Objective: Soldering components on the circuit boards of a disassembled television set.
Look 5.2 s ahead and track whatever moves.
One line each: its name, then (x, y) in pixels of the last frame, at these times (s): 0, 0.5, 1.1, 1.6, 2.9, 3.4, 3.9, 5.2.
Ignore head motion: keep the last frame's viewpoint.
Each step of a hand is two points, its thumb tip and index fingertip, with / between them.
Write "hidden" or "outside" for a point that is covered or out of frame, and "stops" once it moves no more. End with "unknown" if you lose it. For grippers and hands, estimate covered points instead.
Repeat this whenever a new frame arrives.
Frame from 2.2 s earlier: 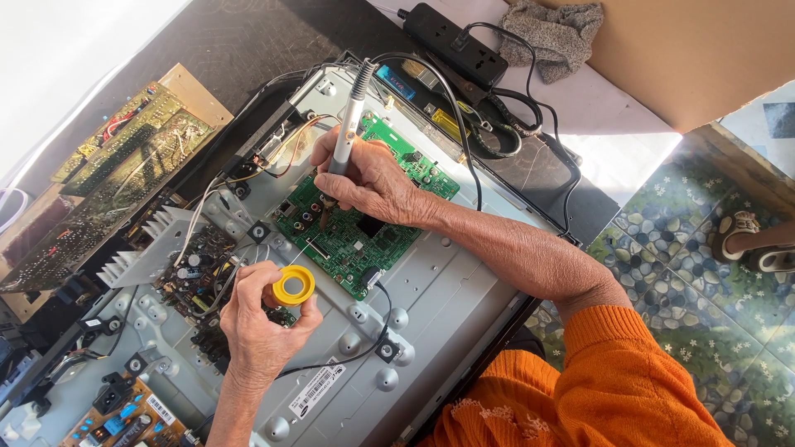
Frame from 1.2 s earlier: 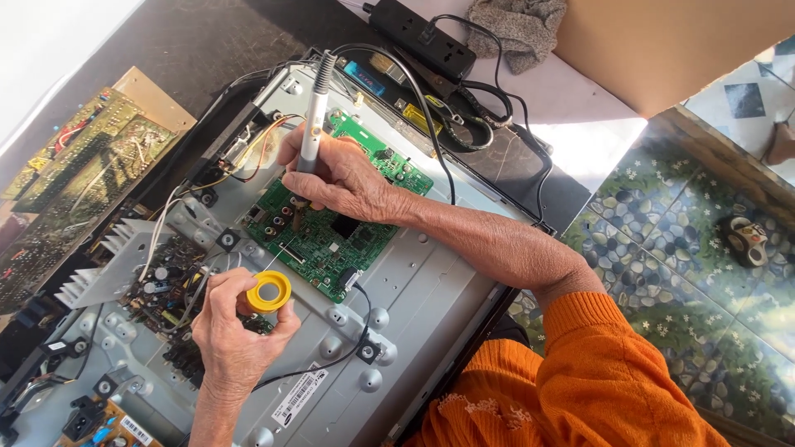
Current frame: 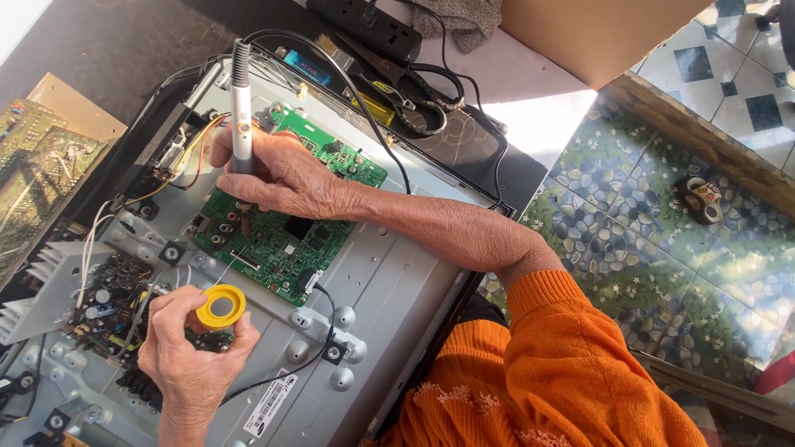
grey and white soldering iron: (242, 127) (244, 133) (240, 140) (233, 158) (240, 164) (246, 156) (248, 153) (248, 163)
yellow solder wire spool: (221, 307) (221, 310) (206, 325) (193, 363) outside outside outside (157, 405)
left hand: (232, 305)/(201, 300) (239, 314)/(204, 304) (231, 327)/(196, 322) (209, 369)/(183, 365) outside outside (182, 441)/outside (181, 401)/(145, 407)
right hand: (219, 180)/(219, 171) (221, 187)/(214, 166) (212, 188)/(208, 172) (210, 194)/(210, 180) (222, 188)/(220, 179) stops

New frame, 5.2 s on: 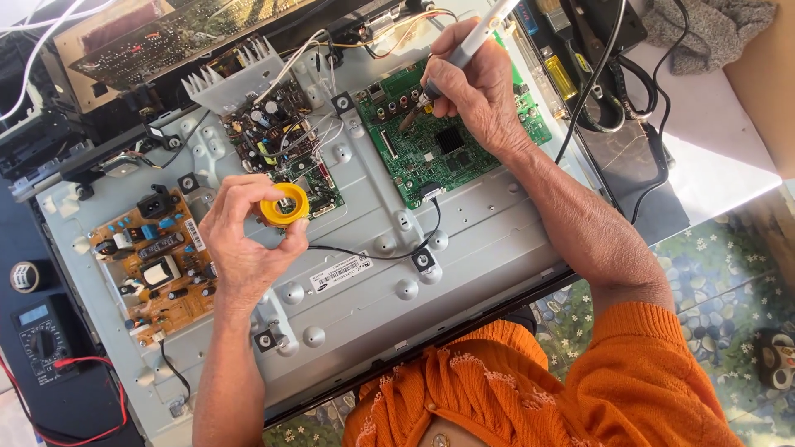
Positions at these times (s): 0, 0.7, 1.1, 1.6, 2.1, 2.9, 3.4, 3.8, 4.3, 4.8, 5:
grey and white soldering iron: (467, 47) (487, 38) (488, 36) (386, 75) (394, 92) (398, 92) (394, 96) (392, 99) (390, 105) (392, 102) (395, 98)
yellow solder wire spool: (284, 205) (286, 209) (288, 209) (290, 219) (280, 218) (296, 222) (296, 221) (296, 224) (292, 223) stops
left hand: (299, 214)/(278, 200) (302, 217)/(282, 203) (304, 217)/(283, 204) (302, 227)/(288, 210) (295, 231)/(280, 207) (308, 234)/(295, 208) (309, 231)/(294, 205) (308, 234)/(293, 205) (306, 235)/(287, 202) stops
right hand: (434, 61)/(438, 52) (455, 43)/(450, 50) (451, 56)/(453, 32) (346, 120)/(347, 102) (350, 127)/(352, 109) (352, 131)/(353, 115) (351, 134)/(352, 117) (350, 139)/(351, 121) stops

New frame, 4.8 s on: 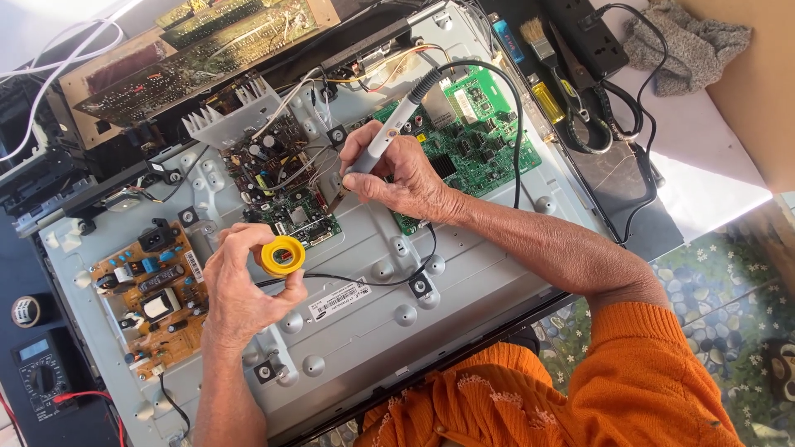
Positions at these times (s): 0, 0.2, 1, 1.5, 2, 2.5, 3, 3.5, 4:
grey and white soldering iron: (383, 139) (386, 135) (380, 133) (373, 146) (377, 144) (376, 164) (381, 154) (455, 71) (479, 75)
yellow solder wire spool: (282, 256) (283, 255) (268, 253) (271, 257) (267, 258) (274, 257) (275, 254) (266, 247) (296, 237)
left hand: (297, 265)/(276, 238) (299, 263)/(278, 237) (284, 260)/(260, 237) (286, 267)/(265, 243) (282, 269)/(264, 243) (284, 270)/(269, 248) (291, 265)/(272, 245) (282, 253)/(258, 241) (313, 244)/(299, 243)
right hand: (343, 178)/(345, 160) (343, 179)/(343, 161) (345, 167)/(344, 150) (340, 185)/(336, 166) (342, 182)/(338, 163) (338, 195)/(334, 174) (341, 184)/(339, 167) (415, 85)/(412, 73) (429, 90)/(435, 65)

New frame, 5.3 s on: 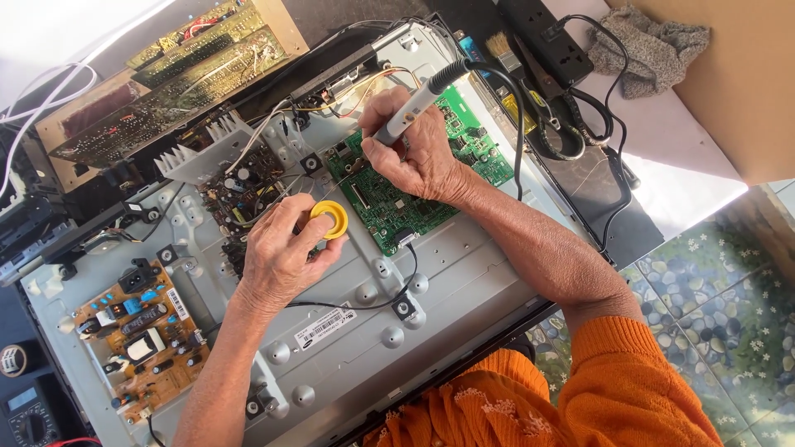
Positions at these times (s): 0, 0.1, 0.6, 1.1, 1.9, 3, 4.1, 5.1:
grey and white soldering iron: (402, 118) (401, 123) (395, 135) stops
yellow solder wire spool: (328, 220) (329, 222) (329, 221) (328, 221) (327, 222) (328, 223) (323, 236) (312, 231)
left hand: (333, 225)/(330, 224) (336, 225)/(331, 223) (338, 226)/(333, 223) (339, 226)/(331, 223) (336, 227)/(330, 226) (335, 227)/(331, 225) (333, 247)/(326, 241) (328, 239)/(316, 234)
right hand: (365, 135)/(363, 120) (363, 140)/(361, 125) (361, 156)/(357, 143) stops

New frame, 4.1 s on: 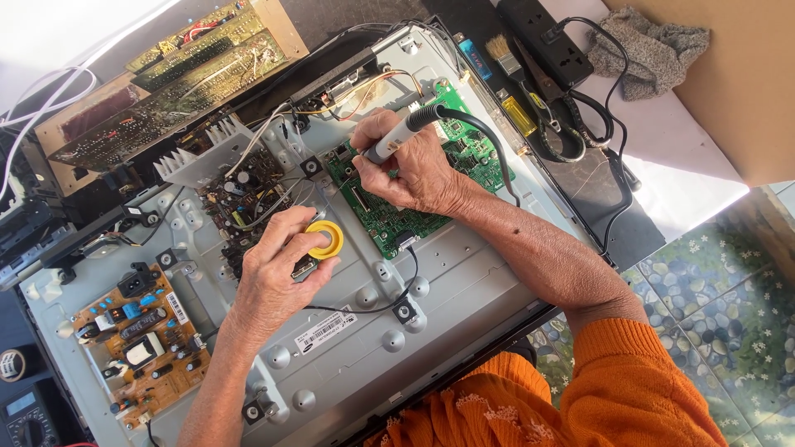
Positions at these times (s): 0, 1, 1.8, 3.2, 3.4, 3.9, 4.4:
yellow solder wire spool: (323, 240) (312, 234) (329, 221) (330, 225) (330, 225) (332, 226) (338, 221)
left hand: (333, 250)/(325, 245) (327, 242)/(315, 237) (342, 229)/(331, 227) (343, 232)/(332, 230) (343, 233)/(332, 231) (345, 234)/(333, 233) (349, 229)/(339, 229)

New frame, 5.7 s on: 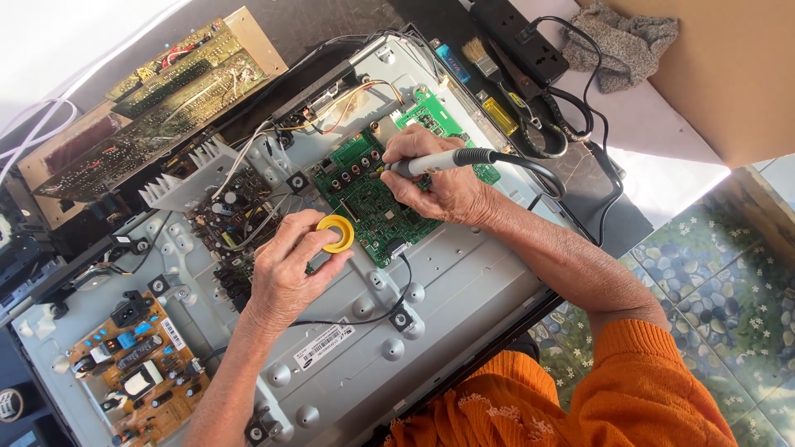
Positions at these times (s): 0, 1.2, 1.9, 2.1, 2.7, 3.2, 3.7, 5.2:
grey and white soldering iron: (429, 163) (448, 160) (436, 184) (438, 183) (445, 182) (463, 159) (462, 168) (216, 354)
yellow solder wire spool: (334, 233) (350, 232) (348, 228) (346, 230) (344, 230) (343, 230) (251, 318) outside
left hand: (345, 243)/(335, 240) (361, 240)/(352, 237) (363, 237)/(352, 234) (363, 239)/(350, 236) (361, 241)/(345, 237) (361, 241)/(344, 238) (282, 321)/(253, 324) outside
right hand: (384, 173)/(384, 153) (392, 172)/(398, 155) (385, 191)/(386, 171) (384, 193)/(389, 174) (387, 187)/(398, 172) (402, 163)/(414, 152) (403, 182)/(414, 162) (172, 404)/(163, 395)

